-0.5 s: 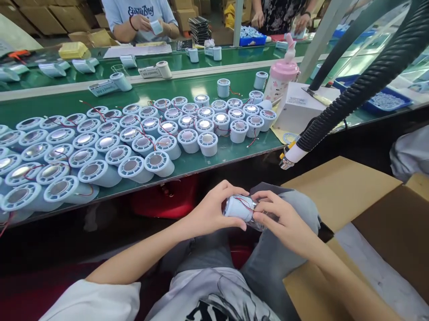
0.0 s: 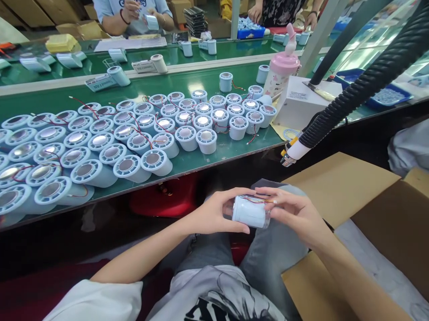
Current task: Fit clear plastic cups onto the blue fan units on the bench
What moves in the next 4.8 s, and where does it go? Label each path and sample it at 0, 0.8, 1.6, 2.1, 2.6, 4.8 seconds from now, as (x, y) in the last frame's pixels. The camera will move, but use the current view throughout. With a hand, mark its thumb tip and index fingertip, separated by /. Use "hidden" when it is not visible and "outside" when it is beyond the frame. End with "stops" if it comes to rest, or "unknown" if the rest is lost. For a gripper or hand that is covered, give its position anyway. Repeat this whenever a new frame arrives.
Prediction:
light blue fan unit: (249, 211) (240, 225) (247, 226) (249, 224) (244, 217) (246, 76)
clear plastic cup: (261, 212) (253, 225) (261, 227) (264, 225) (257, 219) hidden
left hand: (252, 234)/(258, 195) (235, 257)/(248, 202) (238, 258)/(255, 207) (239, 256)/(258, 208) (243, 241)/(247, 198) unknown
right hand: (264, 215)/(262, 212) (254, 236)/(251, 213) (263, 211)/(256, 213) (261, 200)/(252, 233) (260, 217)/(255, 204) unknown

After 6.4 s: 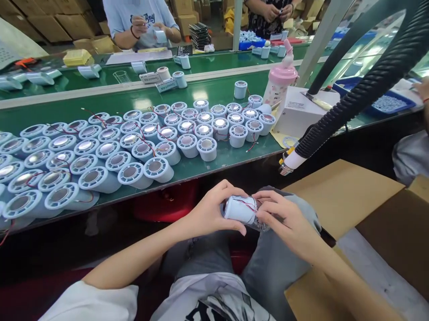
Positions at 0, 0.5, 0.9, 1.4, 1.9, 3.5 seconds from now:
light blue fan unit: (241, 210) (249, 213) (249, 214) (249, 220) (250, 221) (264, 185)
clear plastic cup: (260, 218) (260, 215) (259, 217) (260, 221) (261, 223) (271, 191)
left hand: (250, 234)/(248, 199) (248, 235)/(253, 195) (245, 238)/(251, 192) (244, 246)/(253, 198) (243, 249)/(255, 202) (276, 175)/(281, 172)
right hand: (258, 211)/(260, 228) (266, 206)/(269, 216) (259, 233)/(256, 211) (260, 232)/(256, 209) (262, 217)/(257, 208) (269, 189)/(265, 188)

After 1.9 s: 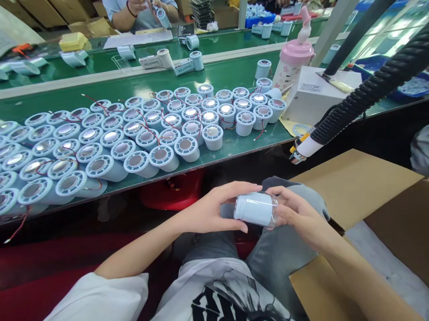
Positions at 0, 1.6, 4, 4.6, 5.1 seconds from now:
light blue fan unit: (254, 210) (269, 175) hidden hidden hidden
clear plastic cup: (269, 211) (278, 180) hidden hidden hidden
light blue fan unit: (187, 148) (187, 148) hidden (250, 202) (247, 206)
clear plastic cup: hidden hidden (422, 276) (368, 230) (268, 215)
left hand: (251, 236)/(263, 190) (285, 163)/(290, 160) unknown
right hand: (270, 205)/(264, 197) (275, 178)/(272, 177) (422, 267)/(423, 269) (354, 237)/(348, 209) (266, 216)/(264, 223)

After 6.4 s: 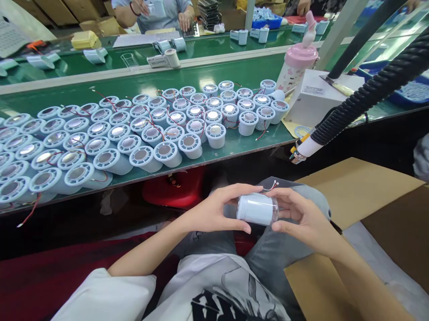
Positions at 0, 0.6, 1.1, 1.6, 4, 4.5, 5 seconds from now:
light blue fan unit: (255, 210) (258, 212) (260, 215) (258, 212) (175, 62) (165, 76) (184, 78)
clear plastic cup: (269, 210) (271, 215) (275, 217) (272, 214) hidden hidden hidden
light blue fan unit: (190, 145) (190, 145) (190, 145) (190, 145) (190, 145) (190, 145) (199, 157)
left hand: (252, 238)/(264, 189) (250, 241)/(267, 194) (253, 243)/(268, 198) (256, 235)/(262, 192) (185, 67)/(178, 64) (192, 100)/(177, 105) (204, 159)/(198, 146)
right hand: (269, 224)/(266, 198) (273, 204)/(265, 202) (273, 194)/(261, 225) (269, 227)/(263, 203) unknown

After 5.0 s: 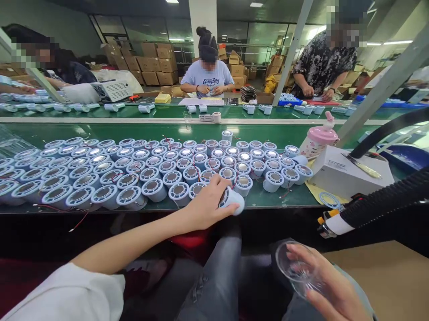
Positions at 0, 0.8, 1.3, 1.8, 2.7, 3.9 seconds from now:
light blue fan unit: (231, 201) (268, 263) (271, 263) (308, 240) (295, 271) (291, 284)
clear plastic cup: (300, 267) (290, 277) (285, 272) (318, 253) (314, 282) (312, 297)
left hand: (239, 206)/(234, 191) (275, 301)/(279, 255) (273, 286)/(276, 244) (321, 241)/(320, 232) (294, 305)/(312, 255) (284, 318)/(305, 262)
right hand: (306, 287)/(293, 253) (286, 264)/(295, 285) (284, 290)/(280, 263) (309, 259)/(324, 254) (310, 303)/(313, 276) (314, 272)/(299, 278)

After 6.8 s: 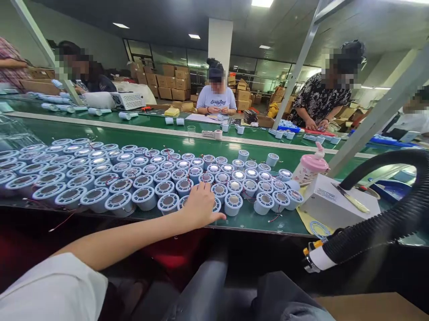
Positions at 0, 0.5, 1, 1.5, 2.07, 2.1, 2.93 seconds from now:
light blue fan unit: (212, 206) (211, 228) (247, 287) (263, 288) (271, 304) (272, 302) (268, 306)
clear plastic cup: hidden hidden hidden (283, 314) (284, 319) (285, 317) outside
left hand: (226, 214)/(209, 204) (219, 231)/(221, 214) (252, 252)/(258, 289) outside/(273, 283) outside/(281, 289) outside/(280, 286) outside/(281, 285)

